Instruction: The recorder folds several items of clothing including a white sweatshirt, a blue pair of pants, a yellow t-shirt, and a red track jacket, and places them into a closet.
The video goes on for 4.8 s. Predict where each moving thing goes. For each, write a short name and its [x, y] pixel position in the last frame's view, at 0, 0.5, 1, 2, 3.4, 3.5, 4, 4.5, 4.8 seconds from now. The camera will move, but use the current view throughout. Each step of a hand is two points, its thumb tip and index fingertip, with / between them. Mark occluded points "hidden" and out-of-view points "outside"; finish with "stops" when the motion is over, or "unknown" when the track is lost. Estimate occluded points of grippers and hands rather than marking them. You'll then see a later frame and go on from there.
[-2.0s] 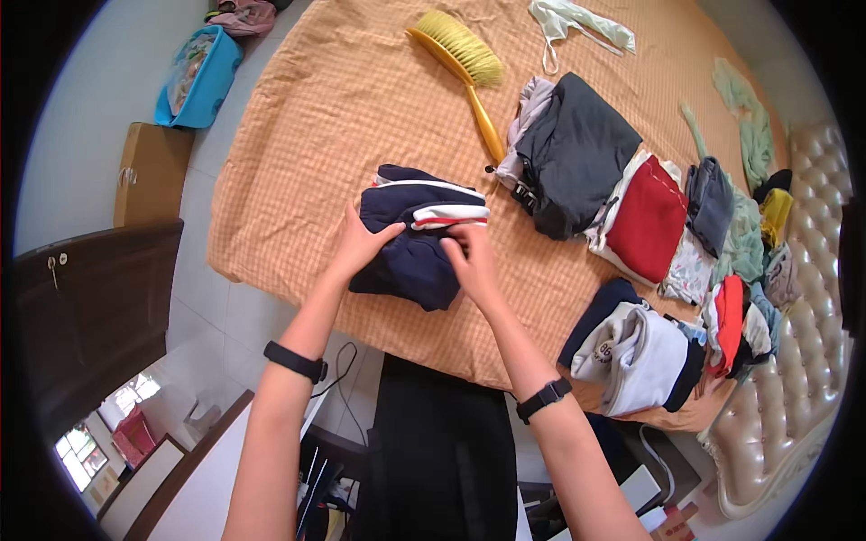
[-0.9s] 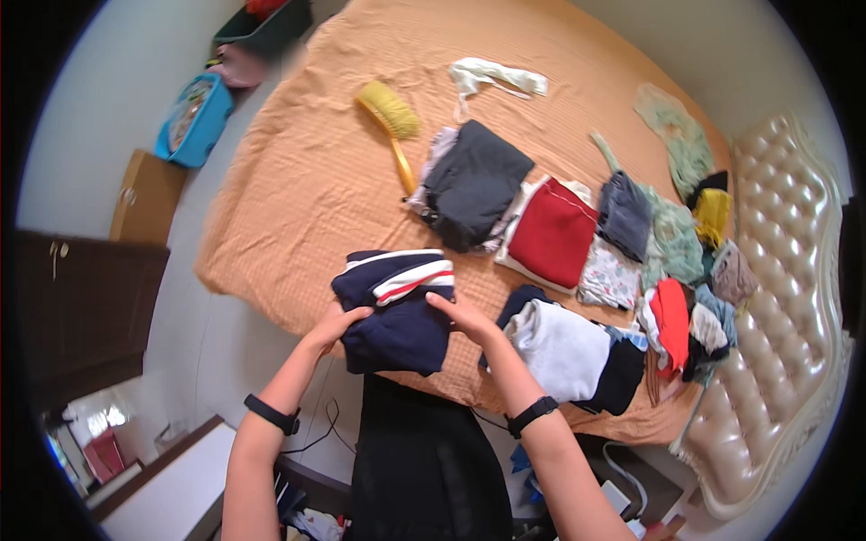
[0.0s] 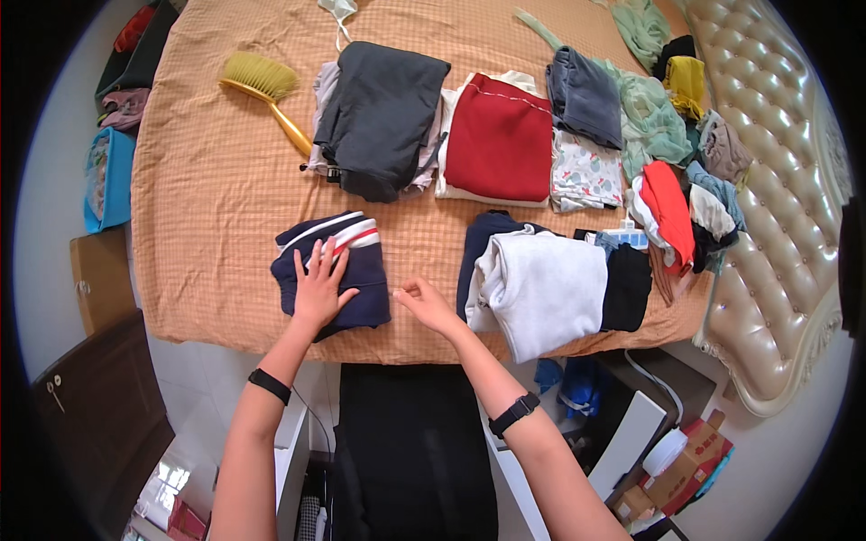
navy garment with red and white striped trim: [333, 275] [356, 278] stops
folded white sweatshirt stack: [539, 288] [539, 288] [516, 285] [511, 287] [488, 277] [497, 277] [555, 288] stops
left hand: [357, 291]/[346, 250] [492, 313]/[468, 252] [480, 281]/[460, 248] [470, 276]/[460, 261] [439, 276]/[426, 258] [450, 275]/[431, 244] [507, 269]/[520, 256] [689, 299]/[684, 289] [693, 280]/[690, 271]
right hand: [394, 294]/[402, 288] [555, 258]/[541, 245] [546, 279]/[579, 258] [551, 284]/[549, 271] [526, 273]/[531, 260] [531, 272]/[536, 263] [607, 288]/[604, 283] [676, 299]/[671, 299] [696, 256]/[692, 257]

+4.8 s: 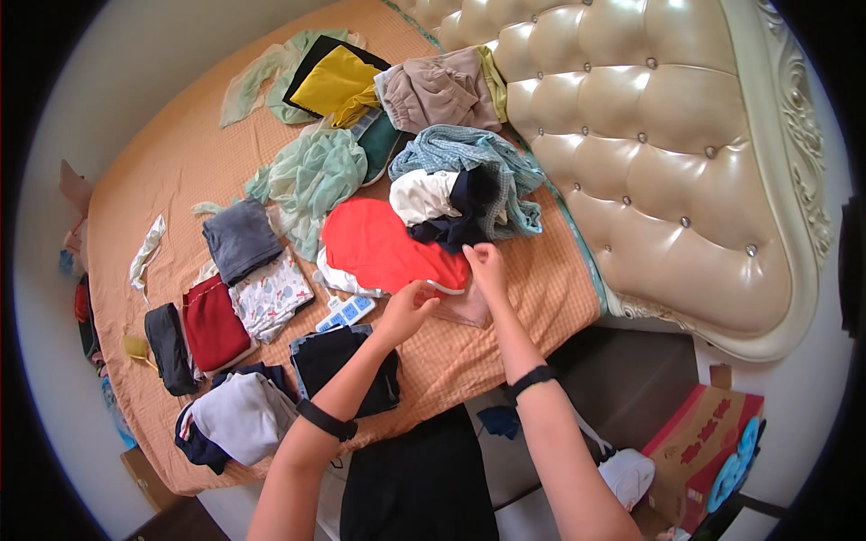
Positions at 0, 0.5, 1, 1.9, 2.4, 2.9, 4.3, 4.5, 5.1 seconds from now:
navy blue pants: [460, 216] [461, 222] [437, 245] [384, 227] [362, 200] [283, 256] [187, 418] [178, 427] [175, 427]
cream white garment: [425, 195] [425, 195] [428, 194] hidden hidden hidden [207, 389] stops
left hand: [436, 301]/[432, 290] [446, 271]/[418, 230] [386, 242]/[397, 213] [227, 160]/[243, 133] [180, 141]/[195, 124] [126, 226]/[132, 217] [171, 435]/[163, 425] [151, 420]/[144, 411] [187, 422]/[178, 404]
right hand: [464, 248]/[475, 247] [457, 250]/[461, 240] [481, 258]/[505, 227] [512, 210]/[521, 204] [539, 202]/[534, 196] [434, 207]/[421, 218] [160, 342]/[173, 338] [152, 401]/[158, 341] [127, 385]/[127, 378]

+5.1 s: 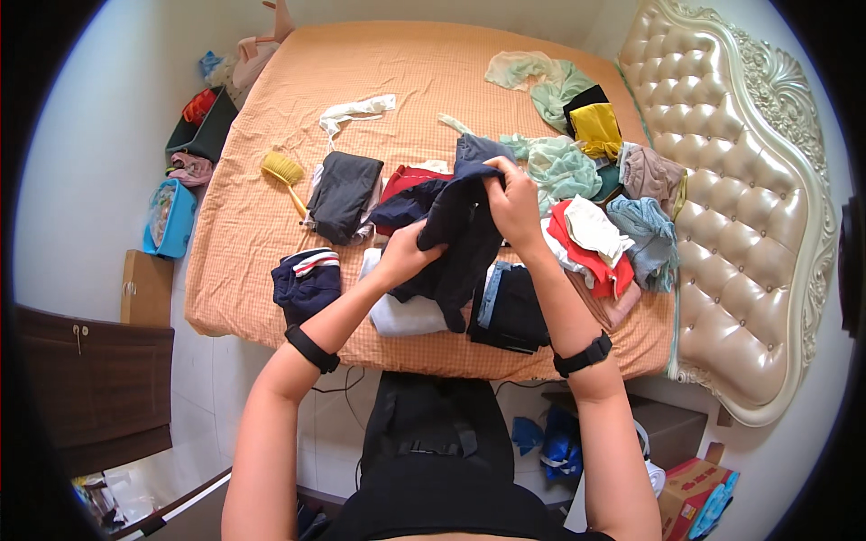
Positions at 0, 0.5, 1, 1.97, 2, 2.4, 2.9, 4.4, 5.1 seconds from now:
navy blue pants: [449, 241] [444, 193] [425, 207] [465, 198] [465, 197] [455, 159] [491, 70] [484, 133] [488, 167]
left hand: [445, 247]/[441, 229] [375, 160]/[377, 150] [399, 145]/[404, 140] [405, 152]/[412, 136] [407, 150]/[414, 133] [378, 75]/[387, 49] outside [426, 35]/[408, 55] [494, 88]/[488, 80]
right hand: [488, 174]/[485, 170] [550, 161]/[552, 157] [450, 226]/[478, 171] [486, 182]/[503, 151] [491, 182]/[506, 152] [544, 146]/[550, 127] outside [573, 57]/[582, 64] [501, 85]/[489, 78]

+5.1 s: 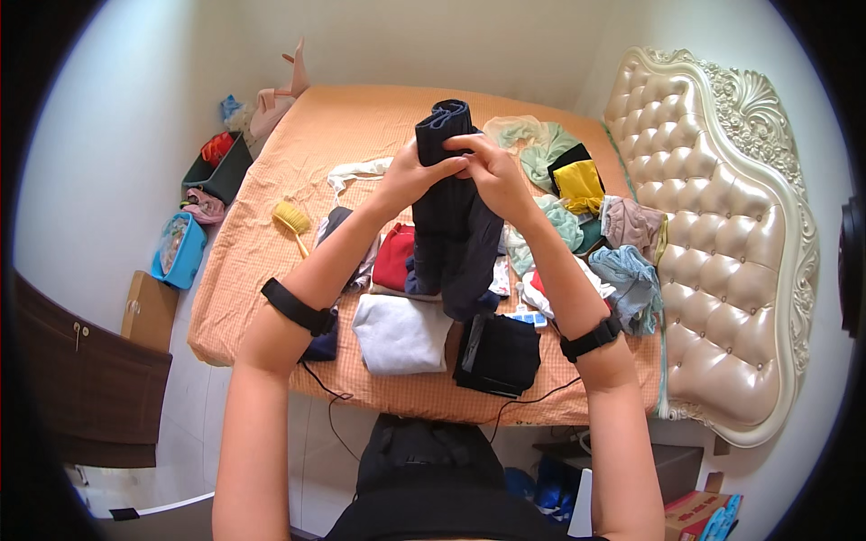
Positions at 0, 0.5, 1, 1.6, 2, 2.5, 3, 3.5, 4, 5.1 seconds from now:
navy blue pants: [453, 216] [444, 214] [440, 163] [446, 126] [447, 277] [447, 312] [446, 307] [512, 150] [521, 242] [510, 282]
left hand: [456, 154]/[455, 147] [419, 158]/[424, 147] [415, 74]/[416, 59] [403, 55]/[407, 39] [414, 261]/[429, 242] [427, 346]/[441, 322] [419, 318]/[424, 309] [484, 81]/[492, 77] [474, 259]/[492, 245] [505, 293]/[507, 280]
right hand: [462, 151]/[453, 145] [478, 166]/[467, 164] [490, 98]/[486, 92] [503, 74]/[496, 79] [495, 274]/[481, 271] [479, 357]/[471, 347] [486, 319]/[482, 302] [583, 95]/[581, 86] [571, 255]/[567, 241] [545, 308]/[541, 294]

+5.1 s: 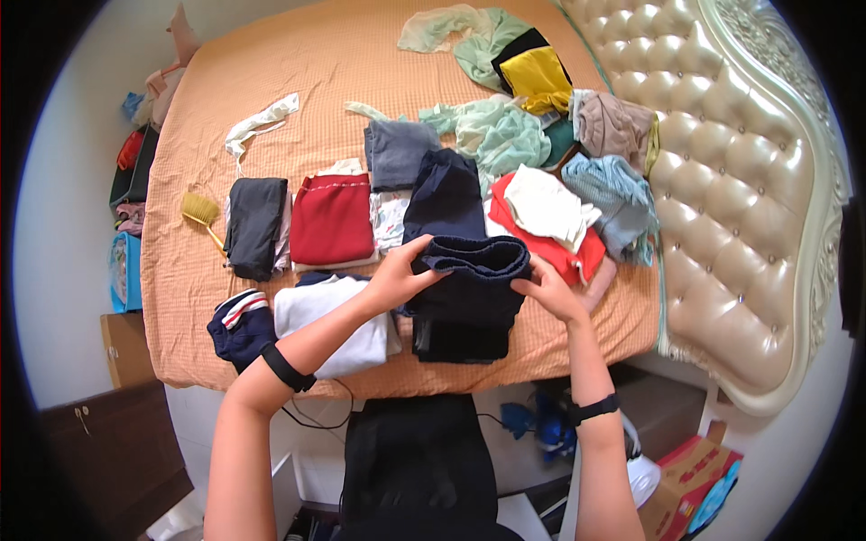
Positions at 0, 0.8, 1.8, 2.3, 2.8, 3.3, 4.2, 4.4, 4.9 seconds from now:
navy blue pants: [457, 250] [459, 244] [465, 223] [449, 212] [450, 215] [453, 218] [468, 230] [472, 233] [489, 166]
left hand: [450, 272]/[451, 250] [451, 167]/[435, 156] [424, 173]/[416, 154] [421, 204]/[414, 206] [419, 205]/[412, 209] [419, 265]/[415, 261] [422, 273]/[420, 262] [428, 271]/[426, 260] [422, 144]/[426, 143]
right hand: [514, 281]/[508, 257] [497, 230]/[490, 218] [498, 222]/[490, 207] [486, 182]/[497, 182] [479, 258]/[481, 253] [489, 260]/[494, 248] [521, 261]/[516, 256] [518, 258]/[516, 252] [553, 159]/[548, 152]

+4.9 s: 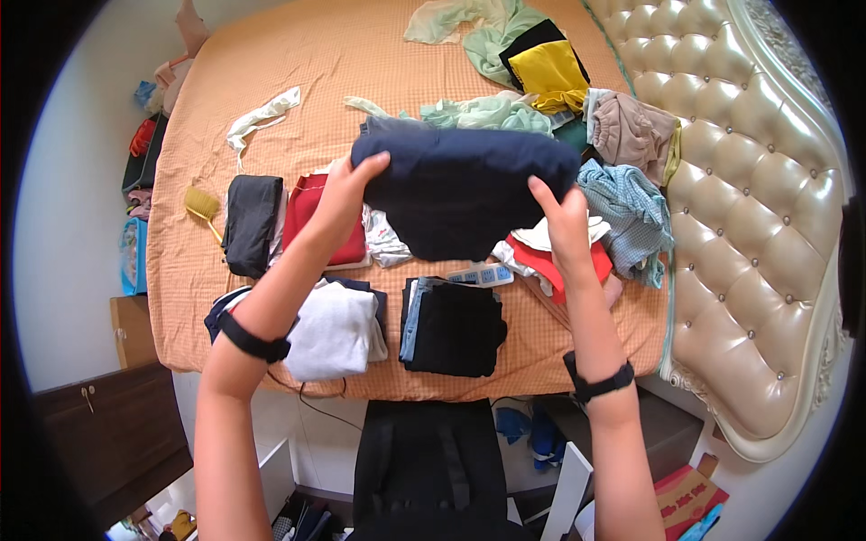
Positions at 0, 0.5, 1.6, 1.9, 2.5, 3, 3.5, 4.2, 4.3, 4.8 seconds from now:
navy blue pants: [463, 183] [467, 120] [450, 261] [449, 236] [463, 218] [458, 223] [456, 222] [457, 209] [457, 211] [456, 226]
left hand: [388, 159]/[396, 154] [383, 60]/[391, 50] [395, 299]/[393, 303] [397, 256]/[395, 251] [446, 217]/[443, 185] [453, 227]/[450, 194] [439, 257]/[446, 222] [431, 234]/[444, 218] [431, 233]/[444, 221] [427, 242]/[440, 223]
right hand: [537, 176]/[534, 166] [558, 80]/[551, 78] [496, 309]/[499, 303] [505, 262]/[519, 244] [461, 230]/[469, 200] [455, 234]/[466, 204] [450, 265]/[462, 228] [480, 235]/[468, 220] [481, 237]/[468, 221] [489, 247]/[477, 228]

